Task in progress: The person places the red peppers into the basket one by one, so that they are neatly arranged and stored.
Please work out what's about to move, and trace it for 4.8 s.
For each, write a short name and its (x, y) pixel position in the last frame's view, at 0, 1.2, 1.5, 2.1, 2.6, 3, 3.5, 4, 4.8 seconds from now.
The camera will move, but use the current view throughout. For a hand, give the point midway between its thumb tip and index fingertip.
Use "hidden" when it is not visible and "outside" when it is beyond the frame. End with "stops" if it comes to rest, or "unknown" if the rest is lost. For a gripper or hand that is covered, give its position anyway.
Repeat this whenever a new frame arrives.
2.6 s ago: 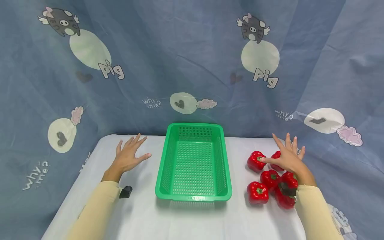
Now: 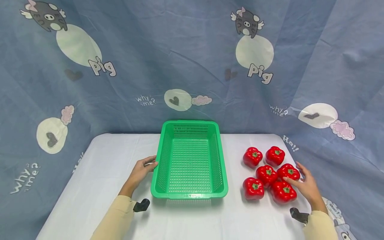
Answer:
red bell pepper: (288, 173) (289, 173) (289, 173) (290, 172) (293, 171) (296, 168) (296, 165) (292, 161) (279, 151)
right hand: (284, 169) (283, 171) (283, 170) (285, 168) (289, 168) (292, 165) (292, 162) (288, 158) (276, 148)

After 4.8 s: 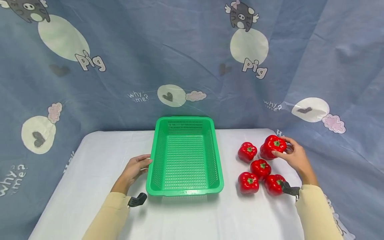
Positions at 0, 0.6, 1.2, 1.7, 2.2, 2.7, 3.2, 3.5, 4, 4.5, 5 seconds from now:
red bell pepper: (274, 147) (263, 140) (249, 137) (239, 137) (230, 134) (221, 132) (213, 133) (209, 134) (203, 134) (197, 135) (191, 136)
right hand: (271, 143) (259, 137) (245, 133) (236, 133) (226, 131) (218, 129) (209, 130) (205, 130) (199, 130) (193, 131) (187, 133)

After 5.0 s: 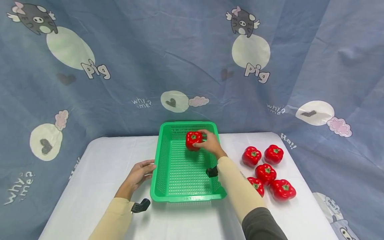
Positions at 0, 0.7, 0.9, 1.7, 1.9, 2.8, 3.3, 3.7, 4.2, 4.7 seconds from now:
red bell pepper: (194, 141) (186, 142) (184, 143) (176, 140) stops
right hand: (190, 137) (182, 139) (180, 139) (174, 137) (173, 136) (171, 135) (171, 137) (174, 135) (181, 134) (190, 135)

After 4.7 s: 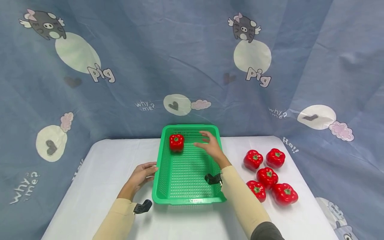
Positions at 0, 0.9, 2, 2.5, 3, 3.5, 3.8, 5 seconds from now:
right hand: (192, 137) (205, 145) (224, 148) (237, 151) (248, 156) (257, 161) (263, 165) (275, 173)

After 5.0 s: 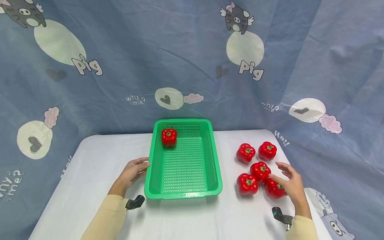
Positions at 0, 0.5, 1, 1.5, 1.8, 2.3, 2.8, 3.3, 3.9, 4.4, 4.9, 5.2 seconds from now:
red bell pepper: (276, 188) (276, 188) (276, 189) (276, 189) (276, 189) (278, 189) (282, 183) (284, 177) (284, 169) (283, 164) (277, 157) (270, 155)
right hand: (267, 167) (265, 176) (266, 179) (267, 179) (269, 180) (272, 184) (278, 178) (279, 174) (279, 167) (278, 161) (272, 154) (265, 151)

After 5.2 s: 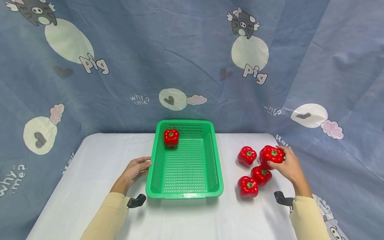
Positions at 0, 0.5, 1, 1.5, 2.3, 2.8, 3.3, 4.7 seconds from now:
red bell pepper: (272, 157) (260, 155) (248, 154) (240, 152) (234, 148) (231, 147) (225, 146) (207, 142)
right hand: (267, 154) (253, 151) (243, 150) (235, 149) (229, 145) (225, 143) (219, 144) (202, 139)

